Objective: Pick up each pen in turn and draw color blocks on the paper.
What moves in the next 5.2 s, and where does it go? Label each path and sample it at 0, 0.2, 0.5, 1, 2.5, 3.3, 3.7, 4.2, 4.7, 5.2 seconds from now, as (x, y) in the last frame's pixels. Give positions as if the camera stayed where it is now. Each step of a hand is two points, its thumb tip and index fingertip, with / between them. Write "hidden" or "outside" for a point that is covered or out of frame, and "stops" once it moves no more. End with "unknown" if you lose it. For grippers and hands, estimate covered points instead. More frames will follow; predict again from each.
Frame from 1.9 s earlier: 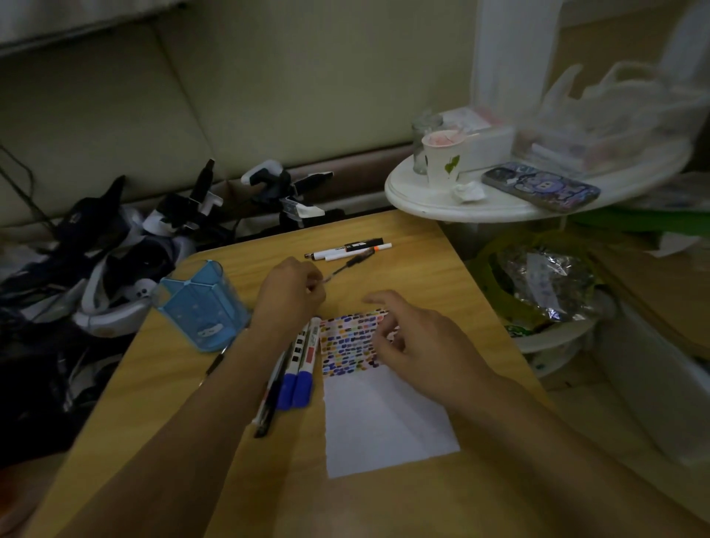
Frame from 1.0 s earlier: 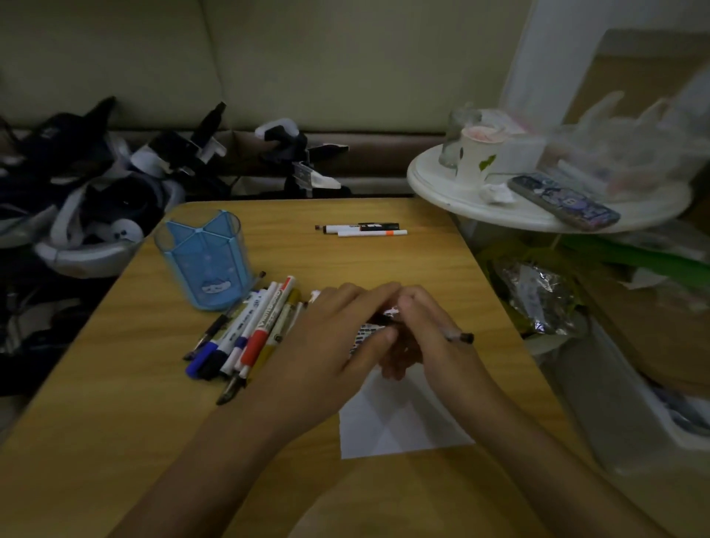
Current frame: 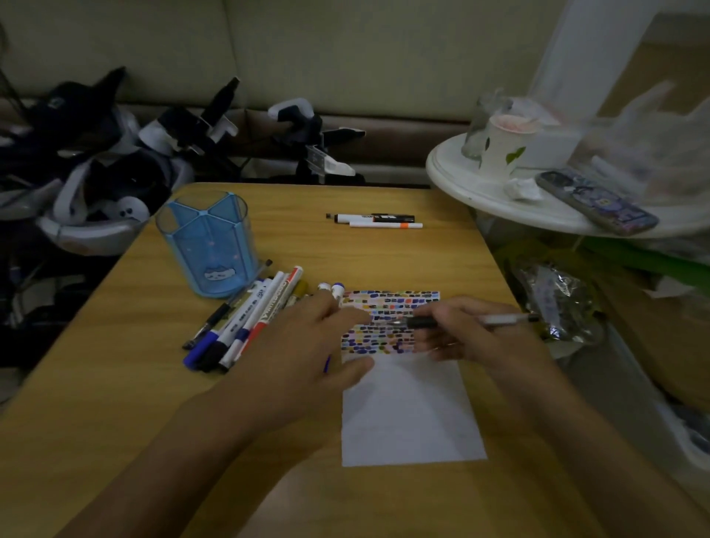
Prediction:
clear gel pen with black grip: (457, 321) (487, 312) (483, 328) (480, 326) stops
left hand: (381, 354)/(384, 306) (378, 368)/(373, 310) (377, 383)/(363, 316) stops
right hand: (435, 309)/(417, 315) (445, 317)/(443, 319) (432, 336)/(429, 327) (431, 344)/(430, 344) stops

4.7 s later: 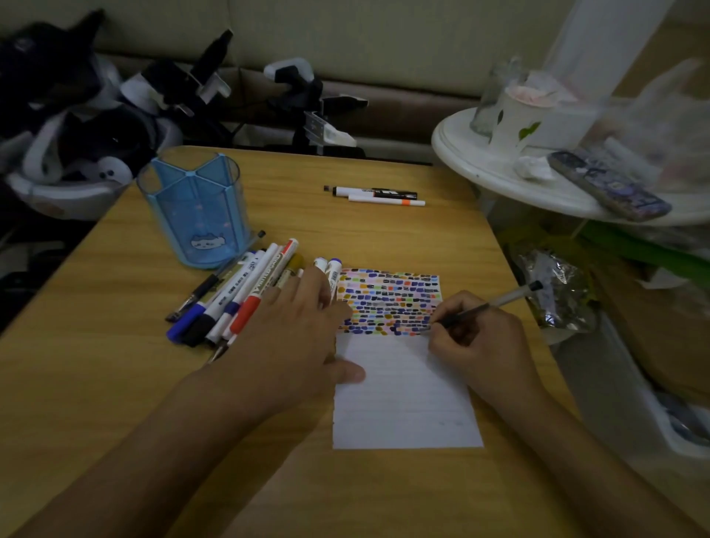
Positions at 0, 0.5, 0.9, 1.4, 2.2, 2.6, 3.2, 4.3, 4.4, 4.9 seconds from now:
clear gel pen with black grip: (481, 308) (480, 309) (480, 308) (480, 309) (476, 297) (461, 300) (454, 312) (438, 316) (432, 317) (401, 301)
left hand: (376, 366)/(363, 300) (376, 367)/(364, 299) (376, 366)/(362, 298) (377, 366)/(363, 298) (323, 317)/(353, 257) (308, 296)/(351, 231) (366, 329)/(378, 294) (373, 337)/(382, 327) (379, 337)/(385, 328) (377, 307)/(378, 294)
right hand: (430, 326)/(431, 324) (429, 328)/(431, 327) (429, 329)/(431, 328) (429, 328)/(431, 327) (419, 304)/(417, 297) (402, 309)/(399, 301) (404, 304)/(399, 313) (386, 312)/(387, 314) (384, 316)/(385, 315) (414, 294)/(410, 307)

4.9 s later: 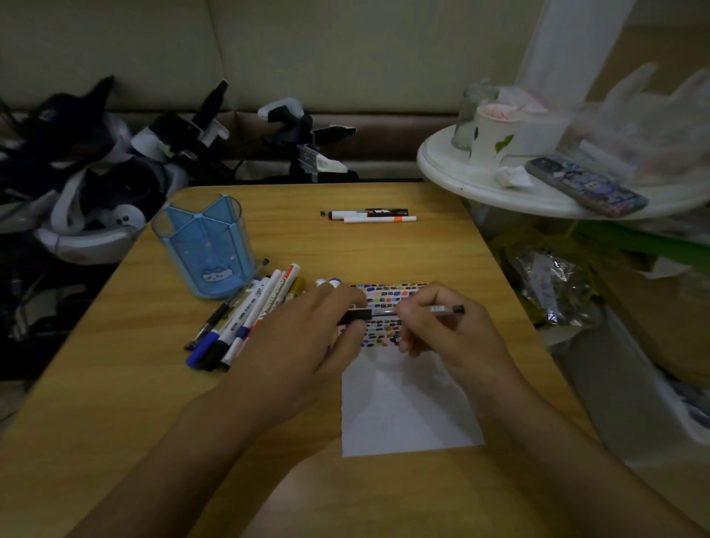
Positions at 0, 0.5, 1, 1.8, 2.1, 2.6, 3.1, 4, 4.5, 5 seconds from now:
clear gel pen with black grip: (392, 313) (381, 321) (385, 323) (389, 313) (387, 318) (388, 321) (393, 315) (302, 291) (316, 294) hidden
left hand: (370, 320)/(371, 308) (365, 323)/(365, 325) (364, 324)/(366, 330) (334, 312)/(373, 276) (338, 322)/(370, 276) (340, 336)/(344, 333) (357, 333)/(368, 315) (312, 303)/(314, 297) (314, 309)/(322, 297) (370, 241)/(370, 216)
right hand: (402, 305)/(401, 317) (388, 316)/(391, 329) (390, 313)/(393, 339) (398, 317)/(391, 311) (396, 321)/(387, 309) (400, 321)/(390, 316) (401, 315)/(394, 315) (400, 322)/(387, 306) (400, 325)/(387, 313) (411, 318)/(397, 306)

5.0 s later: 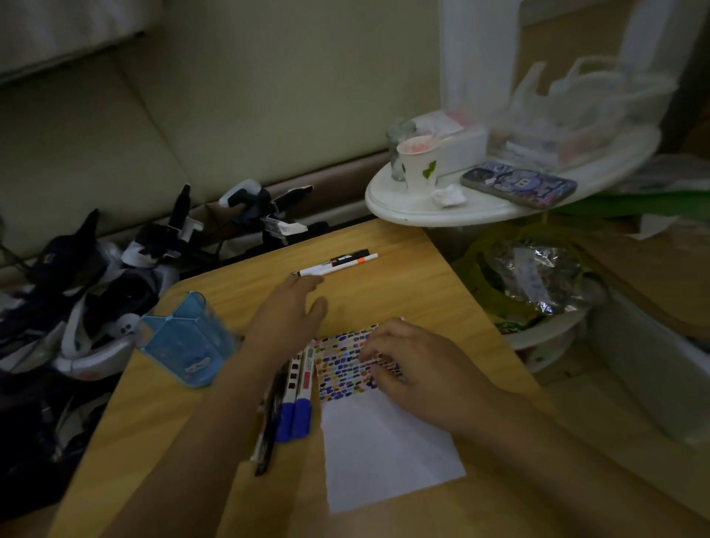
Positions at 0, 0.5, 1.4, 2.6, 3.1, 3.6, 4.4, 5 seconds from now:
white marker with orange band: (346, 264) (349, 265) (349, 283) (381, 353) (383, 363) (393, 367) (429, 326) (439, 341)
left hand: (325, 295)/(322, 271) (346, 283)/(343, 268) (328, 290)/(331, 282) (338, 378)/(344, 352) (339, 388)/(335, 389) (346, 397)/(353, 399) (318, 376)/(334, 345) (355, 414)/(341, 356)
right hand: (369, 361)/(356, 352) (404, 330)/(391, 322) (401, 325)/(388, 322) (347, 351)/(337, 374) (341, 361)/(342, 383) (355, 366)/(354, 381) (391, 338)/(387, 337) (404, 361)/(399, 366)

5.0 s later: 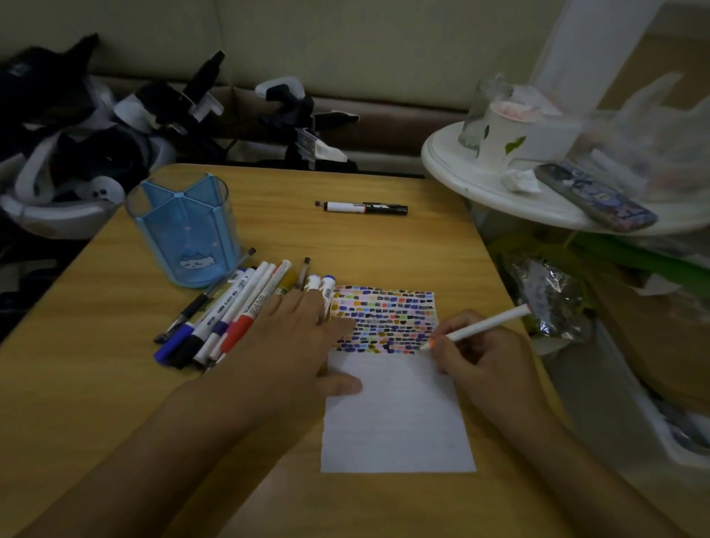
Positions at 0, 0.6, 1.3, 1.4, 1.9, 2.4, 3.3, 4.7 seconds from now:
white marker with orange band: (475, 328) (472, 329) (471, 329) (474, 329) (474, 328) (473, 329) (479, 327) (414, 311)
left hand: (372, 375)/(364, 309) (372, 376)/(365, 312) (373, 377)/(365, 313) (373, 377)/(364, 312) (371, 376)/(364, 313) (371, 377)/(364, 312) (371, 376)/(364, 312) (321, 320)/(335, 312)
right hand: (436, 336)/(433, 341) (433, 337)/(430, 344) (429, 339)/(429, 346) (432, 340)/(433, 345) (430, 340)/(431, 346) (430, 340)/(430, 347) (437, 334)/(438, 342) (409, 303)/(398, 307)

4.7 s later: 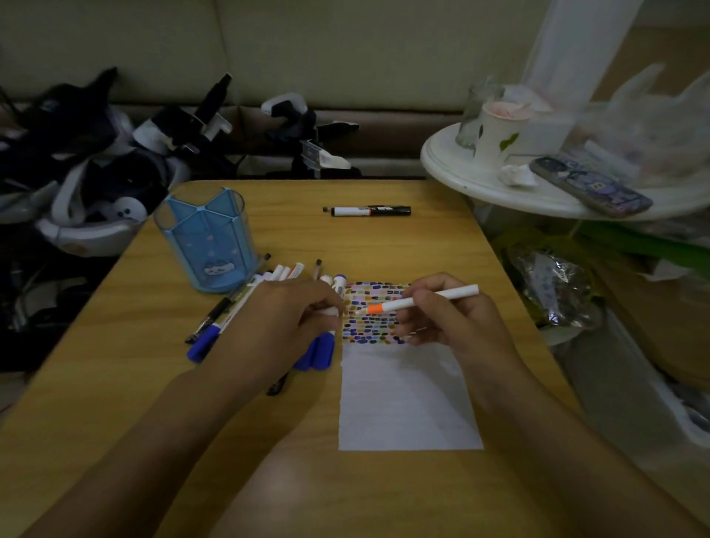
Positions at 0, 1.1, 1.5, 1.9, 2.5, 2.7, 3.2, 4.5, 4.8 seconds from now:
white marker with orange band: (419, 301) (392, 308) (391, 315) (384, 321) (253, 288) (257, 294) (262, 297) hidden hidden
black and white whiteboard marker: (371, 211) (371, 211) (371, 211) (371, 211) (371, 211) (371, 211) (371, 211) (378, 232) (378, 238)
left hand: (335, 314)/(347, 306) (351, 315)/(341, 315) (349, 317)/(343, 320) (363, 334)/(357, 327) (268, 292)/(271, 295) (271, 296)/(272, 296) (276, 296)/(287, 270) (362, 233)/(366, 211) (364, 235)/(366, 227)
right hand: (415, 293)/(405, 298) (400, 310)/(394, 305) (397, 315)/(393, 316) (386, 314)/(382, 320) (403, 288)/(382, 304) (405, 289)/(381, 307) (402, 296)/(381, 313) (424, 332)/(408, 328) (413, 330)/(395, 323)

